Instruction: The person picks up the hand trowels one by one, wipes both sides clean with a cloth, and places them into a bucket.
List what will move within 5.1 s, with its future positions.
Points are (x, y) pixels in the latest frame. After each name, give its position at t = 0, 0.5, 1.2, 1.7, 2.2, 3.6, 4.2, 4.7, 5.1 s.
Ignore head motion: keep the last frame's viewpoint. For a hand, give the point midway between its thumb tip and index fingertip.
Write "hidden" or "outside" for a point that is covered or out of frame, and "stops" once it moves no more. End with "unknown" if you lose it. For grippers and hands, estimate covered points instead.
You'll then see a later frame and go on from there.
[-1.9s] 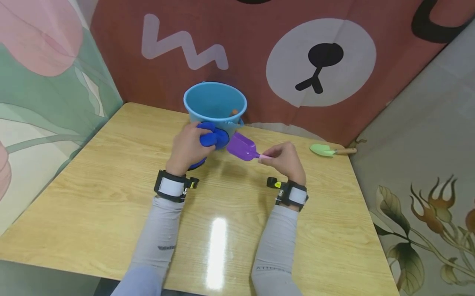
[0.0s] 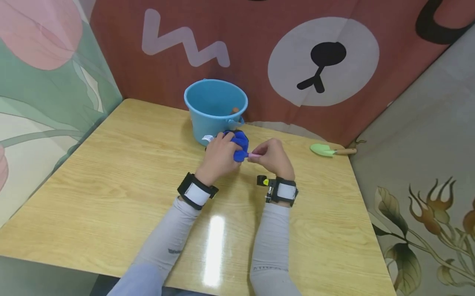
blue cloth: (239, 144) (236, 145) (228, 140) (224, 139) (230, 142) (230, 155) (228, 154) (220, 144) (220, 142)
purple hand trowel with pink handle: (252, 155) (249, 153) (251, 151) (259, 141) (259, 133) (238, 139) (238, 141) (242, 145) (249, 148)
left hand: (244, 155) (241, 153) (232, 148) (227, 139) (232, 136) (228, 135) (224, 134) (215, 130) (213, 128)
right hand: (250, 157) (255, 157) (263, 158) (270, 151) (268, 144) (248, 149) (249, 152) (254, 155) (263, 157)

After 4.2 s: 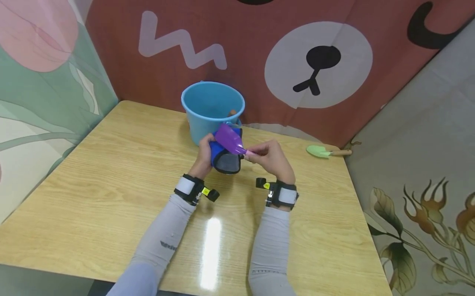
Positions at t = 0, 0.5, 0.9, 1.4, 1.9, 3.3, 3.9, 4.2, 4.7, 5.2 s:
blue cloth: (225, 155) (217, 145) (217, 144) (221, 144) (230, 149) (221, 154) (222, 146) (225, 147) (228, 152) (225, 157)
purple hand trowel with pink handle: (235, 143) (239, 147) (247, 150) (255, 141) (256, 133) (241, 148) (253, 147) (258, 141) (246, 136) (240, 143)
left hand: (221, 136) (213, 132) (211, 130) (214, 132) (222, 142) (220, 138) (216, 139) (218, 140) stops
right hand: (247, 153) (251, 157) (260, 158) (266, 150) (266, 144) (253, 156) (266, 154) (269, 150) (259, 145) (254, 151)

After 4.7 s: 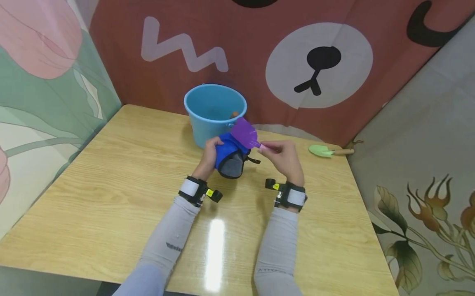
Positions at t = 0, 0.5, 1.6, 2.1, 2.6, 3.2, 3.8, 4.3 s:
purple hand trowel with pink handle: (249, 137) (242, 144) (249, 150) (255, 153) (266, 146) (257, 135) (241, 143) (238, 145)
right hand: (261, 146) (256, 152) (262, 158) (268, 160) (276, 153) (268, 145) (254, 150) (253, 152)

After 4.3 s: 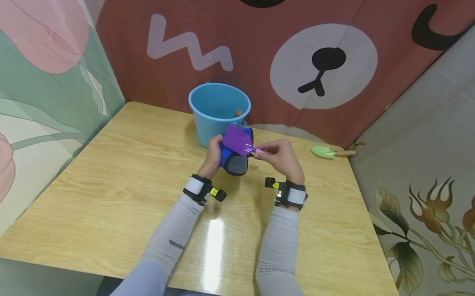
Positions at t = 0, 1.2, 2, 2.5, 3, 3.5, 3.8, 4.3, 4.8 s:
blue cloth: (232, 158) (227, 146) (229, 143) (237, 147) (234, 157) (230, 155) (225, 150) (225, 145) (220, 139)
purple hand trowel with pink handle: (243, 144) (254, 150) (266, 143) (264, 134) (246, 142) (244, 144) (246, 146) (252, 148) (264, 149)
left hand: (228, 140) (222, 136) (221, 134) (228, 140) (227, 141) (228, 138) (226, 137) (221, 134) (210, 129)
right hand: (257, 151) (267, 157) (276, 152) (274, 145) (260, 148) (259, 151) (260, 153) (265, 156) (274, 156)

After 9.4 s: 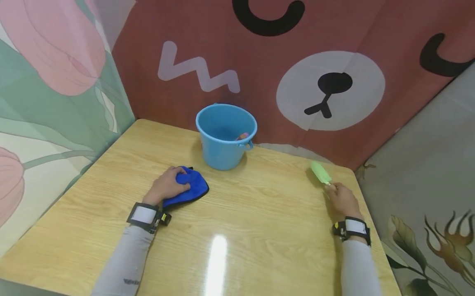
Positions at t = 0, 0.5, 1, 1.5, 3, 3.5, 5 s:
blue cloth: (190, 186) (190, 186) (191, 186) (190, 185) (232, 160) (243, 165) (237, 179)
green hand trowel with wooden handle: (326, 178) (307, 184) (285, 174) (281, 171) (256, 177) (254, 179) (259, 176)
left hand: (190, 180) (187, 181) (187, 180) (187, 178) (235, 164) (251, 177) (238, 176)
right hand: (332, 187) (311, 187) (292, 180) (287, 176) (263, 180) (260, 179) (265, 179)

